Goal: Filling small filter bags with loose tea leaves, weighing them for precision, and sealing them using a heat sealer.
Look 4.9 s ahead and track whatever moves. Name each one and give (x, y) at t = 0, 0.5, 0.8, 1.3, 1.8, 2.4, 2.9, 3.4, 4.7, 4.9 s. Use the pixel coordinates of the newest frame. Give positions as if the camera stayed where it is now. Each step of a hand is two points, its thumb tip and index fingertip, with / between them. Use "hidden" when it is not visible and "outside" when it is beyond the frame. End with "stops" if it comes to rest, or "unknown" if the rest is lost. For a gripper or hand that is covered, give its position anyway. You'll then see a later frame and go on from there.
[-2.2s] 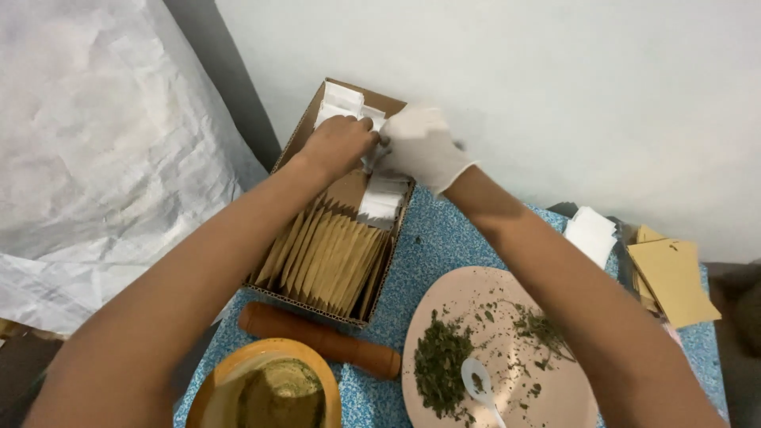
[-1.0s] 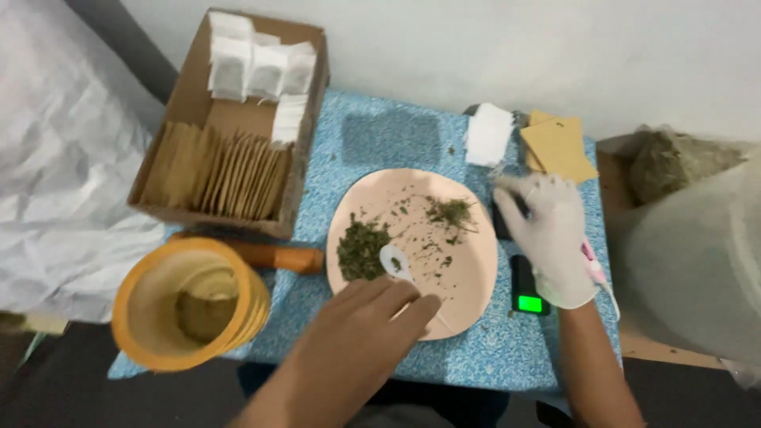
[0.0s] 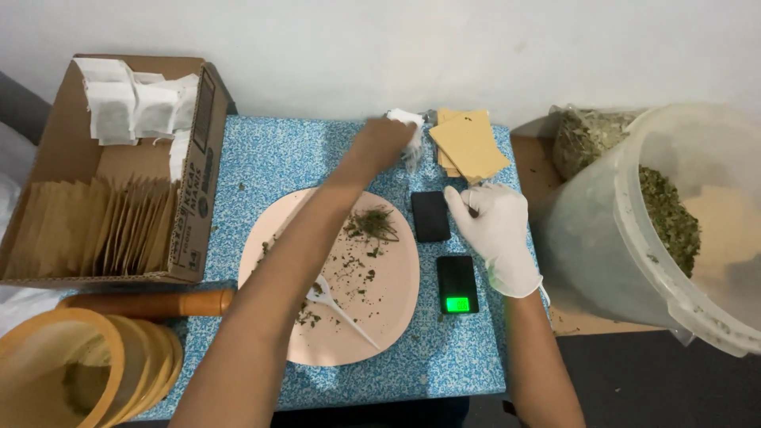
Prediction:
white filter bag: hidden hidden hidden hidden (389, 131) (298, 266) (291, 262) (312, 265) (317, 289) (313, 289)
left hand: (393, 142)/(408, 133) (409, 151)/(410, 135) (399, 152)/(398, 154) (399, 163)/(394, 165) (388, 149)/(393, 157) (302, 270)/(304, 272) (305, 279)/(312, 276) (318, 288)/(319, 284) (322, 286)/(312, 281) (320, 292)/(326, 266)
right hand: (449, 189)/(473, 226) (451, 187)/(473, 226) (451, 188)/(472, 225) (449, 188)/(470, 225) (439, 192)/(451, 200) (315, 276)/(311, 266) (325, 280)/(317, 271) (331, 275)/(329, 260) (333, 275)/(331, 270) (329, 277)/(328, 276)

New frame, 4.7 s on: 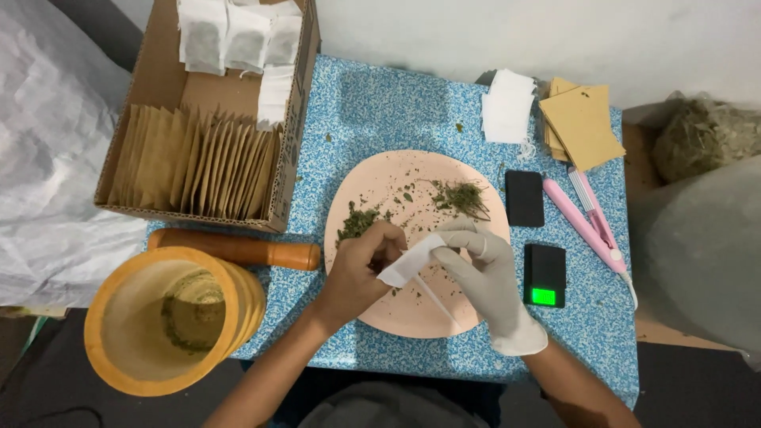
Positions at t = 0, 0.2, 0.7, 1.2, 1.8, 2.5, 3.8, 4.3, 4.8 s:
white filter bag: (411, 260) (410, 260) (410, 262) (404, 253) (399, 249) (414, 256) (377, 270) (357, 273) (362, 267)
white plastic spoon: (428, 291) (428, 291) (428, 291) (428, 291) (428, 291) (428, 291) (421, 286) (416, 269) (420, 255)
left hand: (419, 259)/(406, 252) (420, 265)/(427, 239) (425, 266)/(433, 253) (413, 256)/(407, 252) (407, 244)/(396, 257) (412, 253)/(399, 237) (402, 287)/(380, 242) (380, 282)/(360, 235) (383, 282)/(365, 233)
right hand: (430, 249)/(429, 243) (427, 250)/(427, 249) (428, 251)/(428, 243) (433, 249)/(435, 223) (416, 265)/(416, 250) (414, 282)/(410, 274) (436, 277)/(420, 304) (432, 291)/(430, 270) (446, 271)/(447, 257)

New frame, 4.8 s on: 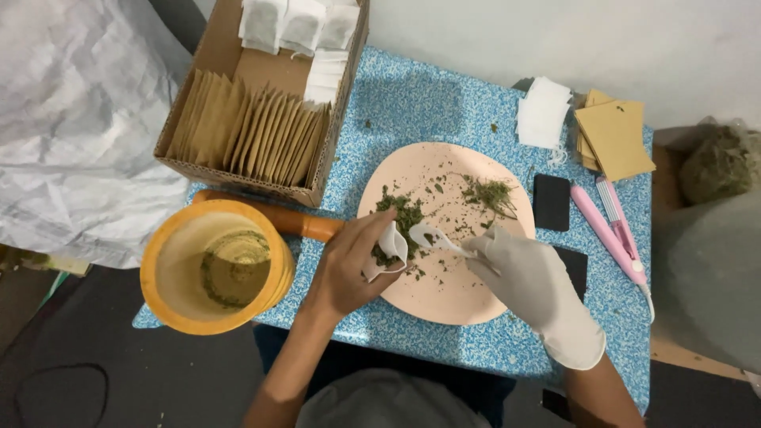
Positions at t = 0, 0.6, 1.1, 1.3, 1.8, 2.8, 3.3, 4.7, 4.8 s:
white filter bag: (391, 246) (393, 247) (395, 246) (394, 248) (392, 249) (392, 252) (389, 252) (402, 256) (404, 256)
white plastic spoon: (445, 244) (450, 206) (437, 233) (441, 228) (447, 224) (445, 224) (445, 229) (455, 248) (457, 249)
left hand: (409, 264)/(398, 214) (412, 266)/(397, 217) (409, 261)/(396, 214) (406, 261)/(396, 215) (403, 265)/(393, 217) (405, 268)/(393, 220) (403, 271)/(392, 219) (419, 276)/(416, 223) (421, 277)/(417, 224)
right hand: (469, 261)/(470, 249) (469, 217)/(474, 213) (457, 241)/(451, 232) (461, 238)/(455, 233) (467, 231)/(468, 233) (469, 229)/(467, 232) (465, 231)/(465, 235) (495, 238)/(485, 241) (496, 232)/(482, 231)

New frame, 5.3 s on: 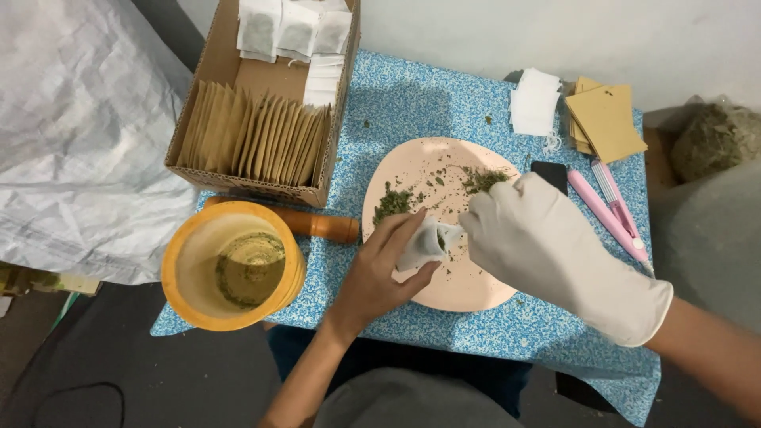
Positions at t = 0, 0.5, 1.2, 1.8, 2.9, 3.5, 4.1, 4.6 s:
white filter bag: (422, 245) (418, 236) (408, 244) stops
white plastic spoon: (455, 232) (440, 225) (479, 233) (455, 238) (449, 250) (453, 246) stops
left hand: (436, 264)/(425, 211) (430, 254)/(418, 207) (413, 258)/(405, 216) (412, 258)/(400, 219) (412, 260)/(404, 225) (412, 261)/(402, 223) stops
right hand: (499, 209)/(509, 245) (501, 206)/(522, 233) (503, 240)/(511, 249) (474, 242)/(471, 238) (467, 251)/(468, 255) (472, 249)/(473, 248) stops

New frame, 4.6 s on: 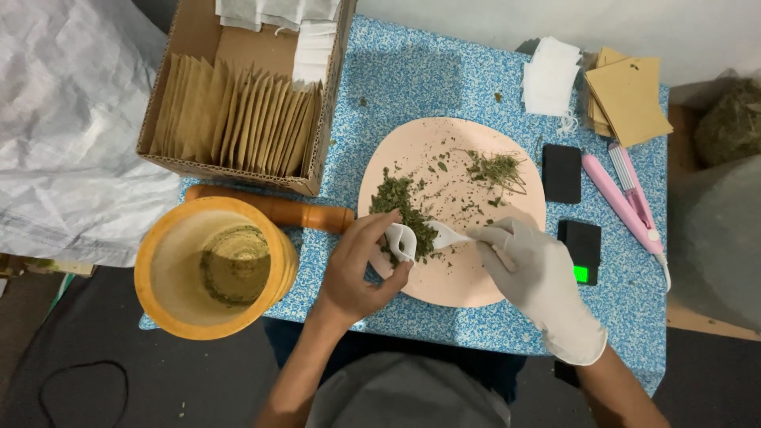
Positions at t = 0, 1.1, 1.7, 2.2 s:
left hand: (406, 261)/(398, 215) (412, 261)/(398, 209) (418, 258)/(402, 200) (424, 260)/(411, 204)
right hand: (479, 242)/(478, 241) (495, 232)/(478, 224) (488, 230)/(493, 232) (509, 222)/(505, 248)

